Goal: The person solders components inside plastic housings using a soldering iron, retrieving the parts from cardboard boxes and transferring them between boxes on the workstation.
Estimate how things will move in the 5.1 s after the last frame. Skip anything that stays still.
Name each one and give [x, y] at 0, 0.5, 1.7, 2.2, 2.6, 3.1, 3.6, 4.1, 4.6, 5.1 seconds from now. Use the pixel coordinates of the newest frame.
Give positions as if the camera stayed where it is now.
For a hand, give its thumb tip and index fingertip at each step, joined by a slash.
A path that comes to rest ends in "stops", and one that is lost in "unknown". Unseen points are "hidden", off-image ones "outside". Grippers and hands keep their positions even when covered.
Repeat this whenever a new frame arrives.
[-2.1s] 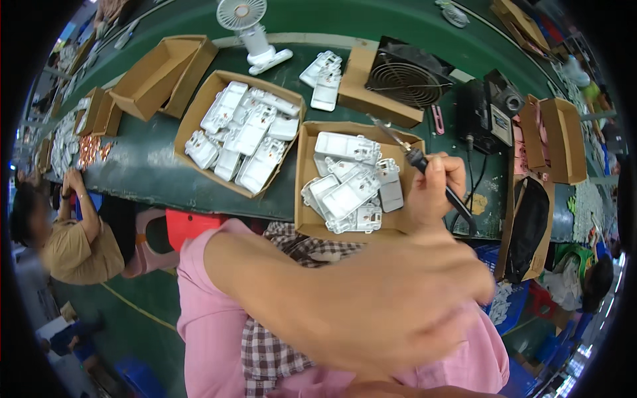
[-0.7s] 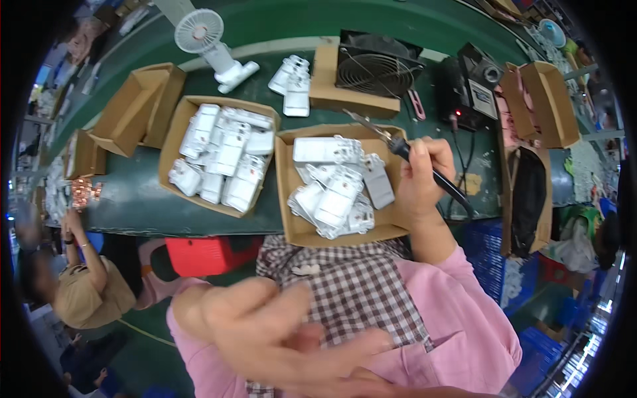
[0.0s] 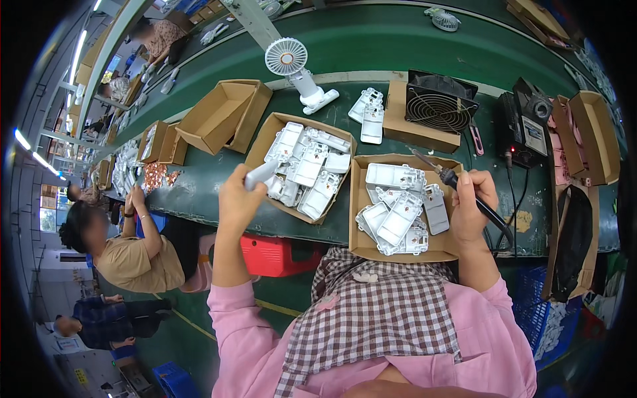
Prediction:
black soldering iron: [452, 179] [453, 180] [453, 180] [454, 179] [455, 180] [461, 181] [453, 192] [441, 188] stops
stack of white plastic housings: [261, 175] [302, 167] [276, 181] [273, 182] [300, 186] [337, 176] [388, 160] stops
left hand: [259, 181]/[253, 179] [292, 176]/[296, 162] [262, 190]/[265, 173] [269, 191]/[270, 176] [300, 197]/[284, 180] [335, 180]/[350, 159] [399, 172]/[386, 149] stops
right hand: [462, 175]/[464, 185] [464, 174]/[465, 184] [464, 174]/[465, 185] [464, 172]/[466, 183] [465, 173]/[466, 185] [473, 177]/[473, 186] [461, 193]/[463, 194] [447, 185]/[451, 190] stops

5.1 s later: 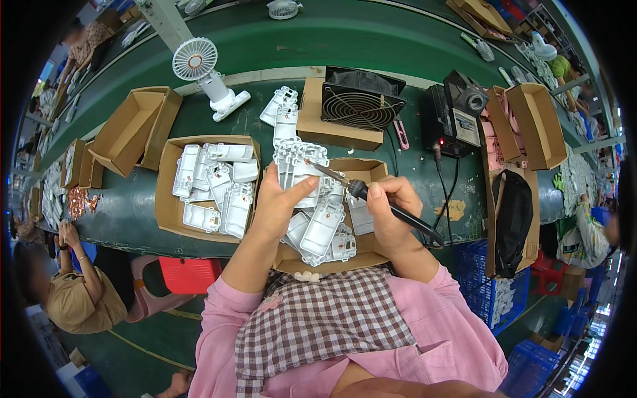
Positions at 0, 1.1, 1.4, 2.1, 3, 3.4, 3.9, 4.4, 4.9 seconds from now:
black soldering iron: [362, 190] [385, 194] [382, 186] [382, 194] [381, 187] [373, 189] [358, 195] [355, 196] [358, 192]
stack of white plastic housings: [300, 168] [293, 172] [290, 168] [281, 165] [298, 176] [275, 166] [284, 167] stops
left hand: [314, 179]/[303, 157] [316, 185]/[294, 159] [309, 184]/[283, 152] [298, 185]/[279, 153] [319, 194]/[291, 153] [281, 172]/[265, 157] [296, 174]/[278, 155] unknown
right hand: [370, 189]/[374, 192] [402, 197]/[399, 193] [391, 187]/[391, 186] [376, 185]/[375, 186] [387, 188]/[388, 188] [380, 192]/[381, 190] [367, 193]/[369, 195] stops

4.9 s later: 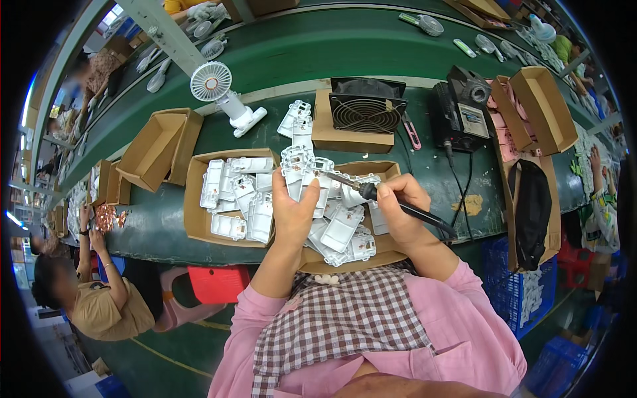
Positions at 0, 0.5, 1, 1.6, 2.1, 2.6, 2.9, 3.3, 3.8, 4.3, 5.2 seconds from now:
stack of white plastic housings: [306, 173] [308, 175] [307, 175] [308, 175] [283, 170] [314, 173] [315, 174] [316, 173] [321, 175] [322, 175] [319, 181]
left hand: [316, 181]/[299, 165] [319, 184]/[301, 166] [319, 183]/[302, 165] [319, 184]/[301, 166] [291, 178]/[284, 166] [315, 182]/[307, 169] [317, 183]/[308, 170] [316, 184]/[308, 170] [319, 186]/[310, 173] [320, 187]/[313, 173] [317, 183]/[320, 176]

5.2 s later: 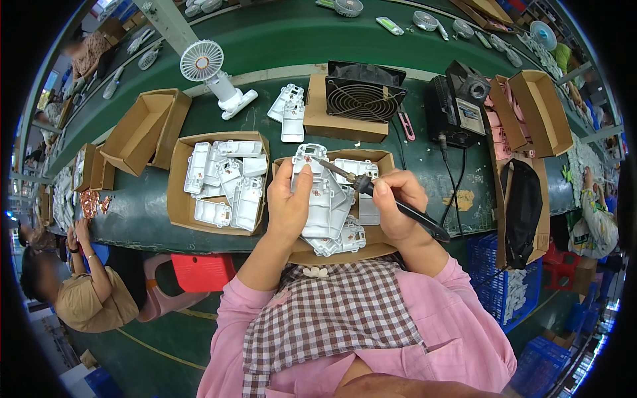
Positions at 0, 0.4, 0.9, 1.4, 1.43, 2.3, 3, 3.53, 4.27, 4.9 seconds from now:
black soldering iron: [367, 186] [363, 187] [362, 186] [364, 185] [364, 185] [364, 185] [361, 185] [375, 184] [421, 186] [472, 206]
cardboard box of white housings: [336, 206] [336, 206] [336, 206] [336, 206] [336, 206] [336, 206] [336, 206] [336, 206] [339, 207] [307, 1]
left hand: [308, 169]/[311, 163] [307, 170]/[310, 163] [306, 171]/[309, 166] [309, 171]/[311, 168] [309, 171]/[311, 167] [310, 172]/[312, 167] [307, 171]/[309, 169] [311, 174]/[305, 161] [287, 233]/[278, 238] [233, 24]/[238, 43]
right hand: [376, 187]/[380, 186] [369, 186]/[374, 186] [368, 184]/[373, 186] [371, 185]/[376, 186] [370, 185]/[375, 186] [370, 183]/[375, 184] [368, 184]/[372, 186] [382, 185]/[385, 185] [438, 182]/[434, 187] [485, 207]/[480, 207]

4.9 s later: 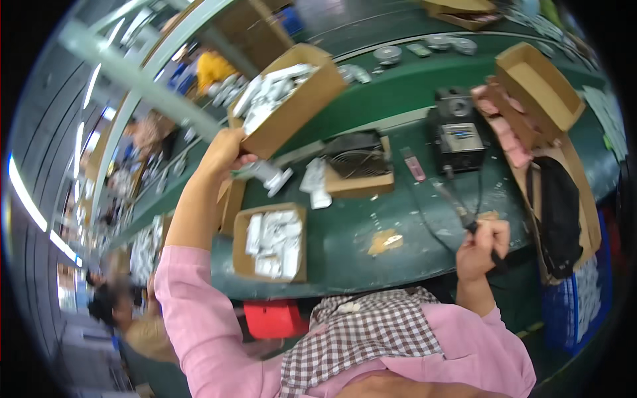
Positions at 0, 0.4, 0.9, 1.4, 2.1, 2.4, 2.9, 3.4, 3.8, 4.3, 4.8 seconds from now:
black soldering iron: [472, 227] [459, 231] [452, 229] [425, 246] [459, 238] [429, 251] [380, 240] [378, 235] [381, 233] stops
cardboard box of white housings: [287, 99] [299, 101] [276, 114] stops
shallow brown cardboard box: [203, 210] [203, 210] [203, 210] [203, 208] [329, 263] [362, 248] stops
stack of white plastic housings: hidden hidden hidden hidden hidden [260, 271] [269, 266] [289, 255] [276, 250] [279, 238] [283, 242]
left hand: [245, 133]/[254, 144] [293, 114]/[302, 114] [239, 150]/[241, 145] [206, 221]/[201, 221] [304, 318]/[305, 310] [344, 304]/[344, 294] [280, 259]/[268, 260] [300, 259]/[286, 257] [280, 251]/[276, 244] [293, 247]/[275, 247] [289, 243]/[280, 240]
right hand: [485, 225]/[482, 226] [467, 230]/[468, 232] [464, 226]/[463, 229] [435, 240]/[436, 242] [476, 245]/[472, 243] [443, 249]/[441, 248] [383, 235]/[389, 237] [381, 226]/[386, 231] [386, 223]/[391, 229] [388, 222]/[393, 228] [391, 221]/[396, 227]

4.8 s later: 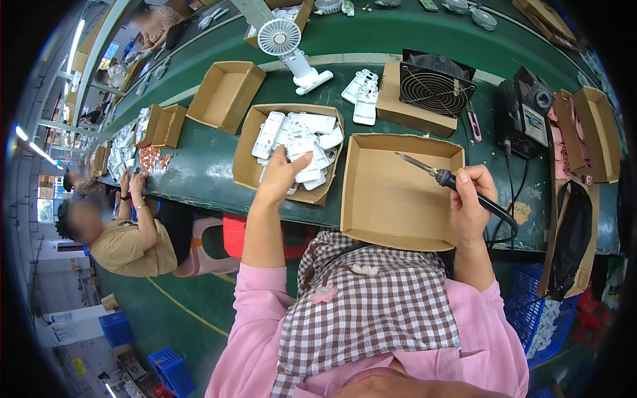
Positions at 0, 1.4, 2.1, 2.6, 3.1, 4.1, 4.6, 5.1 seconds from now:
black soldering iron: [449, 180] [439, 178] [435, 177] [437, 176] [435, 175] [454, 180] [440, 178] [438, 177]
stack of white plastic housings: [303, 152] [377, 145] stops
left hand: [311, 155]/[297, 149] [389, 158]/[382, 138] [391, 158]/[383, 139] [393, 160]/[384, 140] [393, 162]/[386, 144] [390, 158]/[392, 146] [387, 158]/[384, 147] [388, 158]/[385, 147]
right hand: [461, 171]/[461, 180] [446, 177]/[449, 180] [442, 175]/[445, 178] [446, 174]/[449, 178] [441, 174]/[444, 178] [466, 181]/[467, 181] [446, 177]/[450, 180] [447, 175]/[450, 181]

